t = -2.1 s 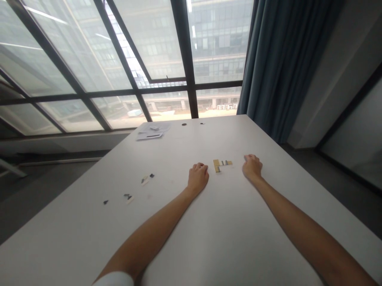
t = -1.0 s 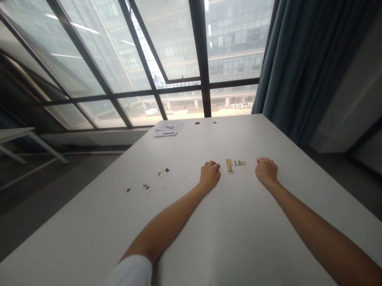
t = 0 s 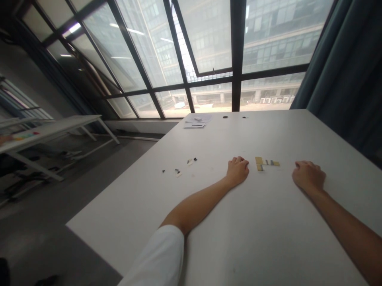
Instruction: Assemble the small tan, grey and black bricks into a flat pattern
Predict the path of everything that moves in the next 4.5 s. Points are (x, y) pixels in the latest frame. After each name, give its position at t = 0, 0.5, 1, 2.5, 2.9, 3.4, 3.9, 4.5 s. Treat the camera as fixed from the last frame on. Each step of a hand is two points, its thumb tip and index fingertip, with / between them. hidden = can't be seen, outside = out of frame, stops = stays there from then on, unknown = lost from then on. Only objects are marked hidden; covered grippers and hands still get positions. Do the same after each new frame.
small cream brick: (179, 175) (179, 175) (179, 175) (180, 176) (206, 176) (242, 179) (246, 185) (246, 179)
left hand: (246, 167)/(249, 164) (247, 167)/(249, 164) (246, 167)/(248, 164) (180, 176)/(180, 177) (207, 178)/(206, 177) (241, 181)/(243, 179) (242, 185)/(245, 184) (244, 179)/(244, 177)
right hand: (298, 167)/(296, 163) (298, 167)/(297, 163) (298, 167)/(297, 163) (297, 168)/(297, 162) (288, 160)/(282, 154) (252, 180)/(247, 178) (247, 187)/(246, 188) (249, 182)/(247, 184)

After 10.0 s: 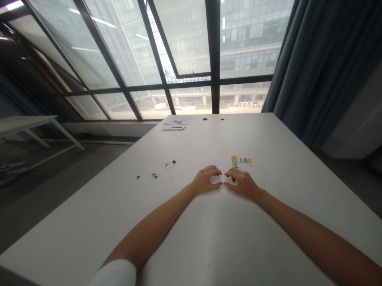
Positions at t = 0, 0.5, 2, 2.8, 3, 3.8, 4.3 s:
small cream brick: (223, 178) (224, 178) (224, 178) (236, 175) (236, 175) (235, 174) (235, 172)
left hand: (221, 183)/(222, 176) (221, 183)/(222, 176) (221, 183)/(223, 176) (234, 179)/(234, 173) (234, 180)/(234, 175) (233, 177)/(232, 175) (233, 175)/(232, 175)
right hand: (226, 182)/(226, 178) (226, 182)/(225, 178) (227, 182)/(226, 178) (238, 178)/(237, 175) (238, 179)/(237, 175) (237, 177)/(237, 177) (237, 175)/(237, 175)

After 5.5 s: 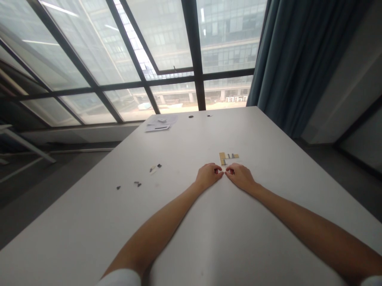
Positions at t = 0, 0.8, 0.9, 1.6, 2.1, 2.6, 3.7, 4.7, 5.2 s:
small cream brick: (154, 171) (154, 171) (154, 171) (154, 171) (154, 171) (154, 173) (200, 174) (224, 168) (224, 168)
left hand: (222, 173)/(221, 172) (214, 169)/(214, 173) (214, 169)/(214, 173) (215, 169)/(215, 172) (191, 154)/(192, 154) (155, 171)/(155, 169) (199, 176)/(202, 173) (221, 171)/(220, 166) (221, 170)/(221, 166)
right hand: (227, 171)/(227, 172) (227, 183)/(228, 187) (226, 185)/(228, 189) (226, 184)/(228, 188) (226, 184)/(228, 188) (226, 184)/(229, 188) (225, 182)/(221, 179) (227, 172)/(226, 170) (226, 173)/(226, 171)

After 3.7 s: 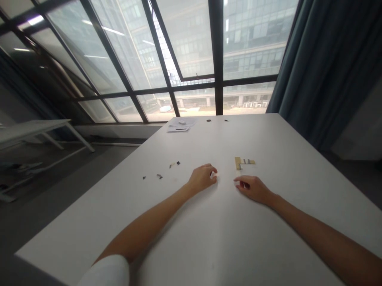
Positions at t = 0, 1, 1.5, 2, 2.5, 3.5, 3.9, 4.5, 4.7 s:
small cream brick: (215, 174) (239, 171) (240, 172) (240, 174) stops
left hand: (214, 176)/(216, 174) (236, 174)/(235, 170) (237, 173)/(236, 170) (237, 174)/(238, 171) (237, 174)/(237, 171) (239, 180)/(239, 171) stops
right hand: (239, 186)/(235, 183) (243, 176)/(242, 175) (242, 177)/(241, 175) (241, 178)/(240, 173) (241, 179)/(238, 172) stops

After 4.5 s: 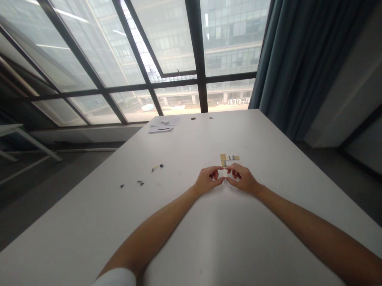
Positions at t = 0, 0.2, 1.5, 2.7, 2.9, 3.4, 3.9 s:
left hand: (224, 179)/(223, 170) (224, 179)/(223, 170) (224, 179)/(224, 170) (217, 173)/(219, 171) stops

